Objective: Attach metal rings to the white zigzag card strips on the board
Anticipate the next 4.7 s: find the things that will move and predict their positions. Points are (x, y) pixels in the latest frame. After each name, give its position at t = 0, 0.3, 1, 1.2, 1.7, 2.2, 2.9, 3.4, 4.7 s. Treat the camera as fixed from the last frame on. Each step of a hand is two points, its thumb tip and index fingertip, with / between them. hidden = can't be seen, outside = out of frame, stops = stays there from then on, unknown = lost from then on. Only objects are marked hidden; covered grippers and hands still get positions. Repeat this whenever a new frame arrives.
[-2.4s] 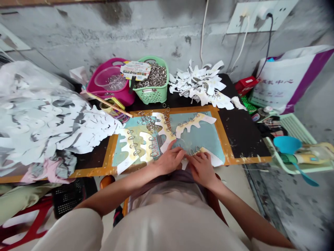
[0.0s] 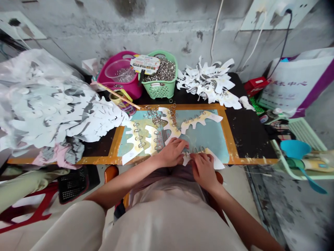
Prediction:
left hand: (182, 155)/(188, 149) (182, 156)/(184, 155) (184, 154)/(193, 153) (184, 151)/(194, 154) (182, 154)/(192, 150) (183, 152)/(189, 153) (184, 153)/(190, 151) (184, 155)/(185, 155) (178, 162)/(185, 159)
right hand: (194, 163)/(189, 157) (194, 164)/(189, 157) (193, 165)/(187, 156) (193, 164)/(188, 156) (193, 164)/(187, 155) (192, 164)/(188, 156) (189, 158)/(187, 157) (189, 159)/(190, 155) (200, 153)/(197, 149)

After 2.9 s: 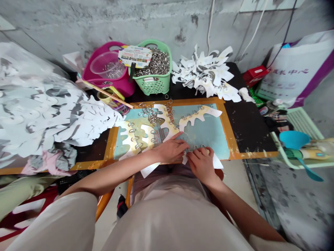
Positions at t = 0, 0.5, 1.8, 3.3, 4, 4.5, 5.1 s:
white zigzag card strip with metal rings: (201, 154) (200, 154) (197, 157) (193, 152) (194, 152) (189, 152) (190, 150)
left hand: (183, 152)/(189, 149) (183, 153)/(184, 154) (178, 161)/(185, 157) (195, 163)/(188, 158) (192, 158)/(190, 162) (180, 139)/(182, 147) (190, 147)/(183, 154)
right hand: (189, 157)/(187, 156) (189, 158)/(190, 154) (200, 151)/(197, 147) (192, 152)/(193, 154) (190, 154)/(197, 158) (197, 149)/(196, 151) (195, 146)/(194, 145)

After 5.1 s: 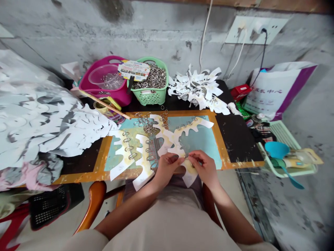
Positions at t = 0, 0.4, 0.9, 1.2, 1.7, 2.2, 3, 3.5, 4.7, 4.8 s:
white zigzag card strip with metal rings: (185, 160) (184, 160) (187, 158) (191, 160) (192, 163) (193, 164) (194, 164) (199, 164) (202, 165) (202, 165)
left hand: (185, 158)/(177, 164) (185, 158)/(174, 164) (191, 177)/(176, 157) (187, 162)/(194, 152) (188, 160)/(192, 163) (189, 160)/(191, 162) (188, 162)/(193, 162) (187, 165)/(193, 164) (190, 159)/(189, 160) (191, 159)/(189, 161)
right hand: (190, 157)/(189, 156) (188, 157)/(186, 156) (193, 158)/(192, 160) (192, 158)/(191, 158) (194, 164)/(191, 163) (197, 164)/(192, 163) (198, 166)/(194, 163) (198, 167)/(195, 157) (195, 173)/(191, 164) (195, 173)/(191, 164)

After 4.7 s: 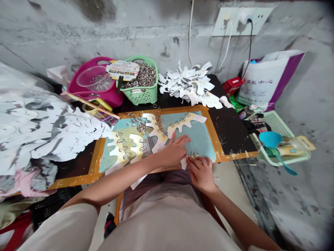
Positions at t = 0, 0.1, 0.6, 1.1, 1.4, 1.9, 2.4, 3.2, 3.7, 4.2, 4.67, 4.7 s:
left hand: (184, 154)/(183, 156) (185, 154)/(183, 156) (181, 164)/(185, 161) (185, 154)/(191, 153) (186, 154)/(191, 152) (181, 160)/(185, 159) (182, 161)/(185, 161) (180, 158)/(181, 158) stops
right hand: (190, 168)/(186, 159) (189, 168)/(186, 160) (189, 168)/(185, 159) (190, 168)/(185, 159) (190, 168)/(185, 160) (190, 169)/(184, 158) (189, 168)/(185, 158) (188, 167)/(182, 155) (187, 166)/(182, 153) (189, 162)/(183, 153) (189, 161)/(187, 153) (190, 161)/(187, 153)

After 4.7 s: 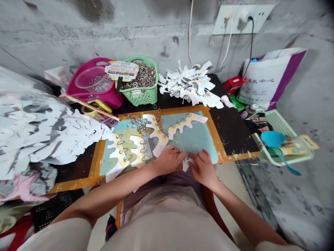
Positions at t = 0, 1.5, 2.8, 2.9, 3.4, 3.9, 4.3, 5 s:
white zigzag card strip with metal rings: (194, 158) (193, 164) (191, 147) (192, 152) (187, 149) (184, 151) (185, 146) (183, 153)
left hand: (182, 159)/(183, 158) (182, 167)/(185, 164) (185, 151)/(180, 143) (183, 155)/(177, 150) (187, 154)/(183, 160) (187, 155)/(183, 160) (192, 158)/(177, 161) (184, 151)/(174, 160)
right hand: (192, 163)/(189, 154) (197, 161)/(194, 159) (201, 154)/(201, 158) (199, 154)/(199, 157) (195, 152)/(194, 148) (190, 149)/(190, 149) (191, 148)/(195, 136) (192, 156)/(194, 157)

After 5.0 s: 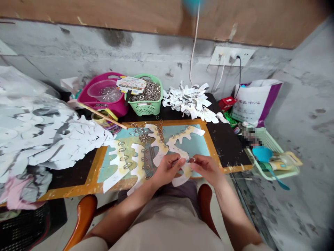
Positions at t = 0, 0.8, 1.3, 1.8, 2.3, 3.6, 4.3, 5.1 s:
white zigzag card strip with metal rings: (184, 162) (186, 162) (187, 160) (184, 162) (184, 162) (185, 156) (185, 154) (181, 163)
left hand: (185, 160)/(175, 168) (191, 174)/(179, 178) (190, 165)/(181, 169) (186, 168)/(179, 169) (185, 153)/(176, 165) unknown
right hand: (193, 164)/(193, 166) (194, 162)/(190, 162) (192, 162)/(191, 165) (188, 159)/(192, 168) (188, 163)/(190, 166) (192, 158)/(192, 159) (191, 162)/(186, 161) (192, 159)/(188, 151)

